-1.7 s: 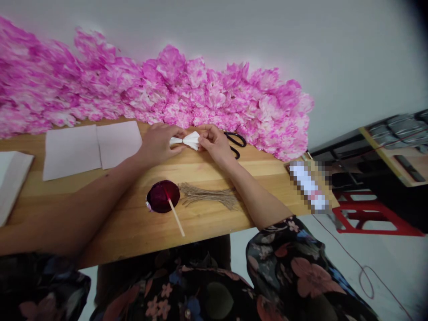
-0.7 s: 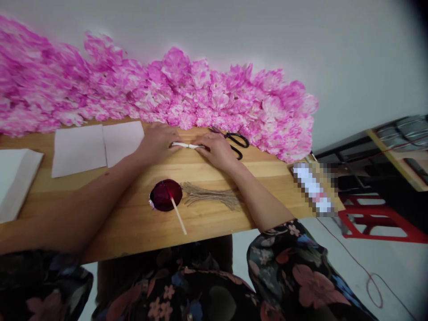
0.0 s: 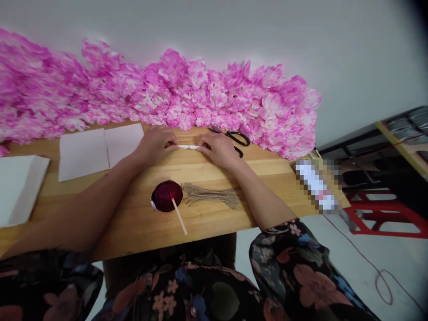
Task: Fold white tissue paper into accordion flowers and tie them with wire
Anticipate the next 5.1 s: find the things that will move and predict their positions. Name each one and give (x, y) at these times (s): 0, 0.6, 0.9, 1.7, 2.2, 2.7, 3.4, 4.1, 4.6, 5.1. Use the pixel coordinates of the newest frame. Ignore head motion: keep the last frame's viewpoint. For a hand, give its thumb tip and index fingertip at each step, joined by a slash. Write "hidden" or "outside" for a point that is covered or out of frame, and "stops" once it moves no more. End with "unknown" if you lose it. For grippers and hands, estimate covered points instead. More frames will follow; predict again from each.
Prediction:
white accordion-folded tissue paper: (188, 147) (189, 147) (189, 147) (188, 150) (187, 150) (190, 150) (186, 140) (188, 141) (184, 138) (190, 144)
black scissors: (233, 139) (233, 139) (233, 139) (233, 139) (233, 139) (228, 142) (257, 176) stops
left hand: (179, 146)/(175, 148) (184, 150)/(185, 147) (185, 149)/(187, 150) (184, 150)/(184, 152) (185, 150)/(185, 151) (186, 149)/(185, 151) (182, 141)/(182, 141) (185, 141)/(184, 138) (184, 139)/(181, 139) (186, 140)/(186, 136)
right hand: (197, 148)/(199, 149) (193, 150)/(189, 148) (191, 150)/(189, 149) (192, 151)/(190, 151) (192, 152)/(191, 151) (234, 148)/(231, 142) (258, 172)/(254, 166) (191, 136)/(190, 133) (200, 124)/(194, 122) (195, 142)/(191, 129)

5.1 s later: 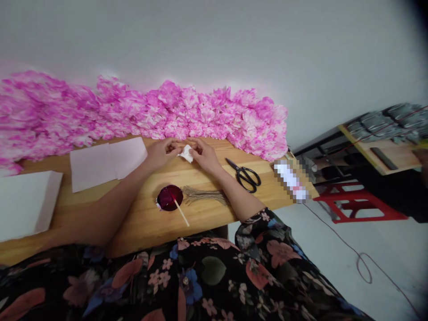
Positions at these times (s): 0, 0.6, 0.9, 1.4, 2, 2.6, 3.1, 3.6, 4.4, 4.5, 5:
white accordion-folded tissue paper: (185, 152) (182, 156) (182, 156) (181, 156) (182, 155) (181, 155) (185, 154) (186, 141) (186, 147) (186, 146) (184, 155)
left hand: (182, 150)/(181, 146) (181, 157)/(183, 156) (181, 155)/(182, 156) (181, 155)/(181, 156) (174, 154)/(171, 156) (177, 155)/(176, 157) (180, 151)/(179, 153) (182, 148)/(178, 149) (183, 151)/(182, 149) (183, 151)/(181, 149) (177, 146)/(179, 141)
right hand: (190, 151)/(185, 140) (189, 152)/(187, 153) (191, 151)/(189, 154) (186, 158)/(183, 154) (190, 154)/(190, 155) (184, 156)/(181, 152) (186, 154)/(183, 153) (192, 144)/(192, 135) (185, 153)/(185, 149) (185, 151)/(185, 147) (198, 143)/(197, 146)

